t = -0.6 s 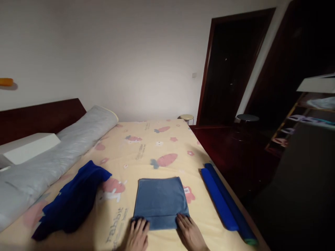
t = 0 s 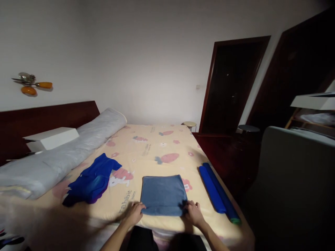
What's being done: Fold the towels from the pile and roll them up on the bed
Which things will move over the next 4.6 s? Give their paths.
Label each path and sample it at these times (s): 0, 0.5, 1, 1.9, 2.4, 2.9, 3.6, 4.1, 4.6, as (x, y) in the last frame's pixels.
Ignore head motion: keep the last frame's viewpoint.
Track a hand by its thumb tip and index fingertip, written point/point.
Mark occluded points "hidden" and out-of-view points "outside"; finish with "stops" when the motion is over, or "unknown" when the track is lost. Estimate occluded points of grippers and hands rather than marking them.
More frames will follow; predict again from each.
left hand: (139, 212)/(146, 209) (141, 206)/(145, 198) (145, 213)/(149, 200) (141, 208)/(149, 203) (152, 203)/(157, 194) (147, 205)/(151, 194) (151, 207)/(155, 195) (143, 208)/(153, 198) (144, 201)/(149, 197)
right hand: (187, 214)/(183, 210) (181, 206)/(179, 198) (175, 212)/(175, 199) (183, 211)/(177, 204) (174, 205)/(170, 195) (175, 208)/(174, 195) (179, 209)/(174, 195) (181, 209)/(175, 198) (179, 200)/(176, 201)

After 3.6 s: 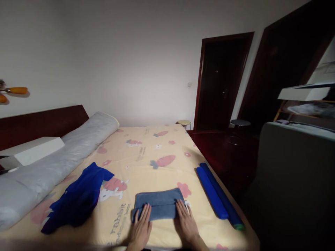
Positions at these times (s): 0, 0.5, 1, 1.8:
left hand: (148, 222)/(152, 207) (139, 224)/(150, 211) (140, 215)/(146, 209) (147, 215)/(151, 200)
right hand: (179, 219)/(173, 204) (181, 220)/(174, 207) (178, 209)/(175, 210) (167, 213)/(165, 199)

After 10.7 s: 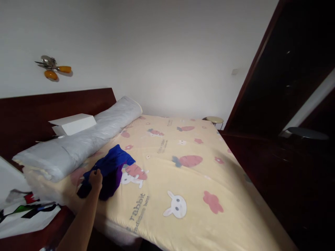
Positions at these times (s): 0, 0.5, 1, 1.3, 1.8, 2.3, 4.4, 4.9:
royal blue towel: (106, 166) (133, 172) (196, 186) (216, 217) (226, 235) (198, 225) (189, 171) (188, 203)

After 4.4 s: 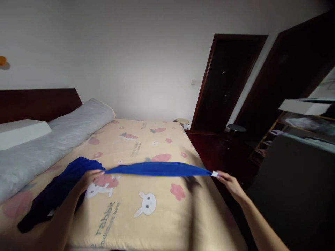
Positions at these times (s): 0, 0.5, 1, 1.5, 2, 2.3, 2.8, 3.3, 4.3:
royal blue towel: (159, 169) (159, 200) (158, 211) stops
right hand: (216, 176)/(215, 174) (219, 229)/(216, 228) (227, 232)/(226, 233) (161, 215)/(159, 203) (197, 218)/(199, 205) (161, 217)/(159, 204) (207, 224)/(210, 213) (160, 207)/(158, 198) (197, 193)/(200, 188)

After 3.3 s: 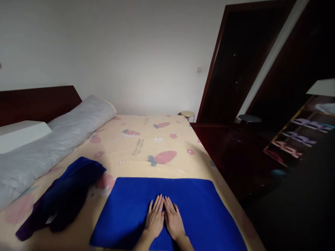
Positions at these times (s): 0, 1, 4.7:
royal blue towel: (165, 211) (165, 211) (157, 187)
left hand: (160, 210)/(163, 197) (124, 189)/(122, 182) (128, 149)/(127, 151)
right hand: (165, 211)/(163, 199) (207, 193)/(210, 187) (196, 200)/(195, 203)

